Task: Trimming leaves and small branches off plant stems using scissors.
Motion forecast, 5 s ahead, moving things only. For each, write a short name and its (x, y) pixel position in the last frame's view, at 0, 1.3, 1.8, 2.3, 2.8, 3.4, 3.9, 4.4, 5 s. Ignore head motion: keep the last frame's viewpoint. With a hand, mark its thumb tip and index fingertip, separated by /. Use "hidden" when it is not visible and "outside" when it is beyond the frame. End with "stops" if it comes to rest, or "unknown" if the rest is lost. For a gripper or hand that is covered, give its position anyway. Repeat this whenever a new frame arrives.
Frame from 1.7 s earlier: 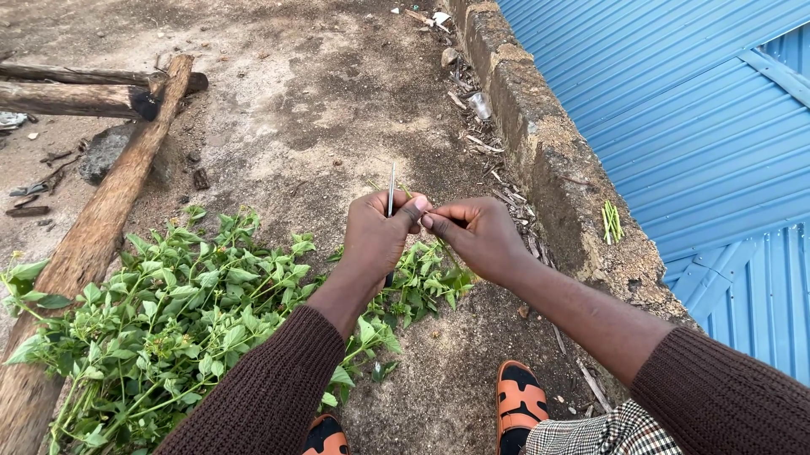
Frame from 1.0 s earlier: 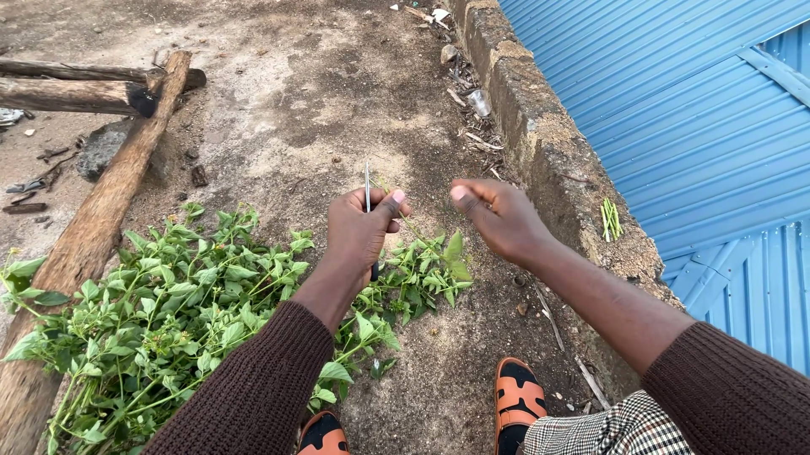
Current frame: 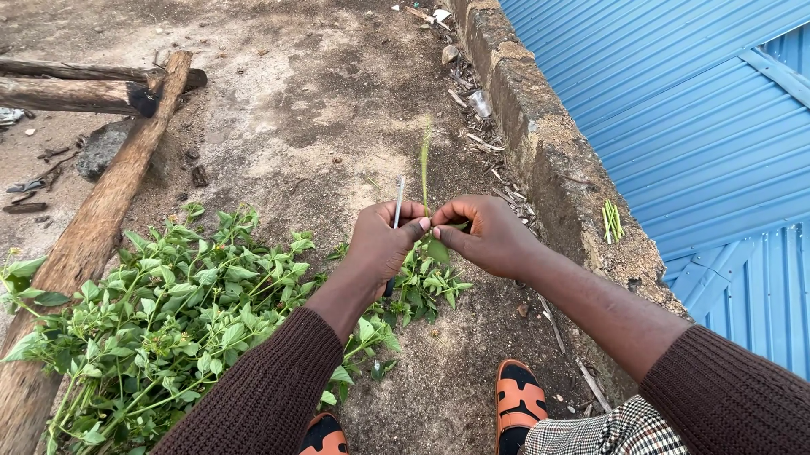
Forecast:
thin green plant stem: (425, 187) (422, 172) (399, 180) (420, 175) (409, 175) (401, 175) (419, 168) (424, 172) (406, 161)
left hand: (428, 225)/(429, 219) (434, 219)/(432, 215) (421, 207)/(415, 213) (431, 218)/(432, 221) (433, 211)/(432, 221) (422, 210)/(420, 216) (427, 211)/(427, 214) (432, 215)/(434, 220) (423, 202)/(429, 205)
right hand: (438, 235)/(439, 231) (454, 203)/(457, 214) (449, 200)/(446, 200) (441, 229)/(442, 228) (445, 211)/(443, 220) (453, 195)/(444, 200) (432, 233)/(432, 232) (443, 230)/(450, 238) (464, 197)/(459, 209)

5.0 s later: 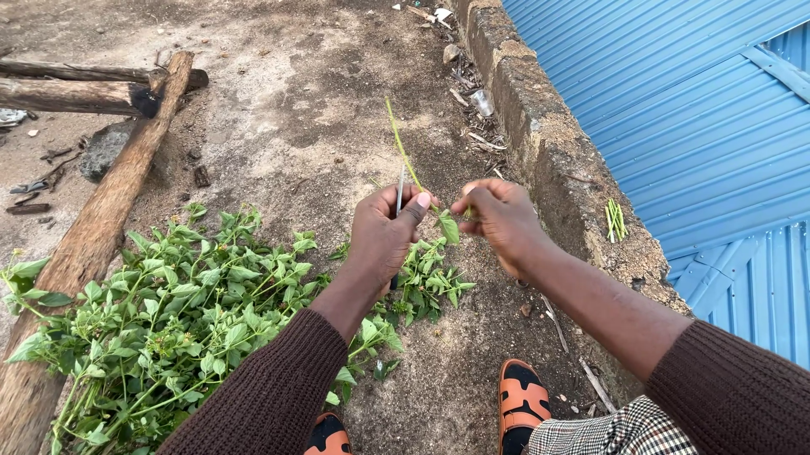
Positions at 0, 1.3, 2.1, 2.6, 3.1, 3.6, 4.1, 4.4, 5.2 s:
black and red scissors: (399, 216) (398, 223) (388, 224) (395, 236) (391, 221) (417, 243) (441, 211) (443, 217) (449, 208)
thin green plant stem: (408, 159) (400, 181) (420, 208) (431, 223) (399, 151) (354, 142) (408, 170) (417, 182) (412, 176)
left hand: (425, 200)/(430, 204) (430, 207)/(430, 210) (417, 207)/(418, 209) (427, 224)/(431, 238) (401, 184)/(414, 189) (375, 179)/(376, 176) (395, 210)/(404, 204) (400, 220)/(408, 212) (396, 216)/(399, 207)
right hand: (466, 195)/(461, 207) (451, 208)/(446, 214) (459, 212)/(449, 216) (462, 212)/(452, 209) (420, 252)/(426, 262) (432, 275)/(444, 284) (455, 243)/(469, 224) (461, 247)/(474, 228) (465, 244)/(481, 221)

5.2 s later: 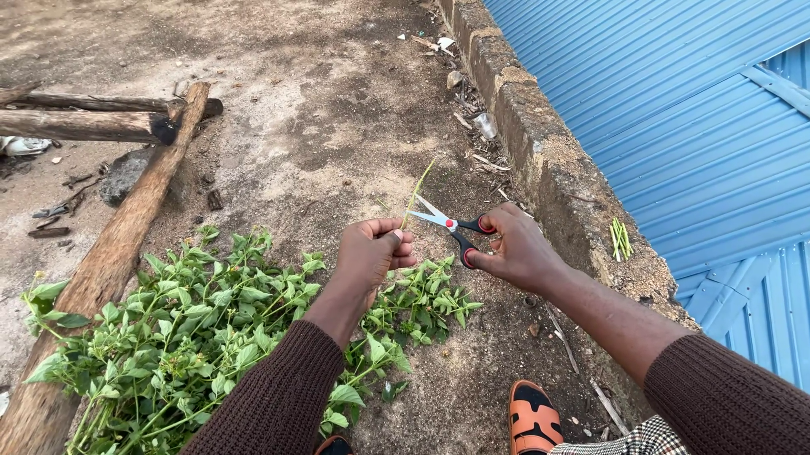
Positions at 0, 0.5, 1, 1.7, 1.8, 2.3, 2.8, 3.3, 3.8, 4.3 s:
black and red scissors: (452, 225) (445, 231) (448, 231) (478, 176) (475, 173) (470, 175) (484, 173) (482, 183) (448, 202) (440, 211)
thin green plant stem: (415, 195) (424, 199) (426, 202) (433, 198) (436, 195) (451, 195) (397, 196) (453, 223) (427, 230) (423, 230)
left hand: (400, 234)/(403, 225) (406, 237)/(413, 233) (406, 240)/(411, 233) (423, 240)/(421, 228) (430, 238)/(426, 228) (438, 243)/(441, 241) (412, 230)/(413, 226) (451, 266)/(447, 267) (432, 232)/(434, 224) (422, 224)/(426, 217)
right hand: (467, 260)/(483, 237) (465, 268)/(479, 237) (468, 264)/(483, 236) (461, 214)/(470, 208) (455, 213)/(467, 204) (451, 220)/(467, 206) (465, 216)/(479, 201) (461, 220)/(469, 210) (441, 244)/(445, 226) (439, 253)/(445, 238)

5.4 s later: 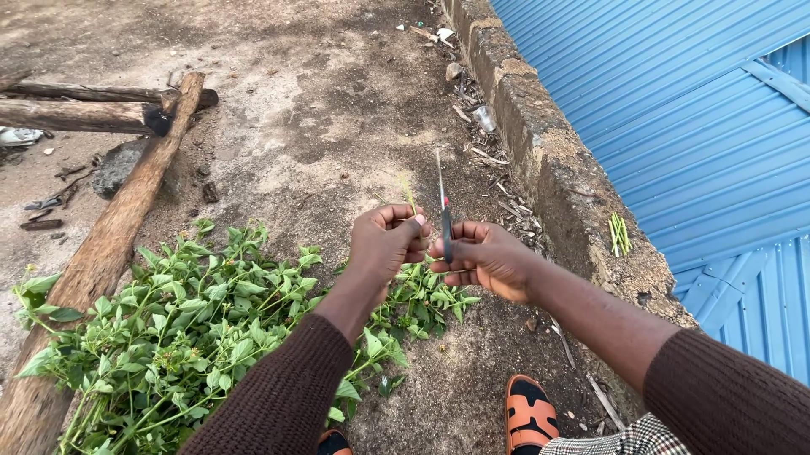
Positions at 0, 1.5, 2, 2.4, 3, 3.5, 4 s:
black and red scissors: (445, 203) (436, 208) (442, 197) (437, 199) (444, 192) (512, 137) (619, 224)
thin green plant stem: (414, 209) (413, 222) (423, 219) (420, 219) (421, 211) (477, 146) hidden
left hand: (420, 221)/(422, 215) (408, 217)/(417, 210) (419, 221)/(424, 210) (411, 214)/(416, 202) (408, 209)/(409, 201) (412, 211)/(417, 207) (514, 225)/(518, 216)
right hand: (442, 247)/(441, 238) (443, 247)/(445, 234) (449, 234)/(450, 225) (442, 238)/(447, 222) (450, 233)/(451, 219) (495, 196)/(498, 188) (607, 253)/(633, 244)

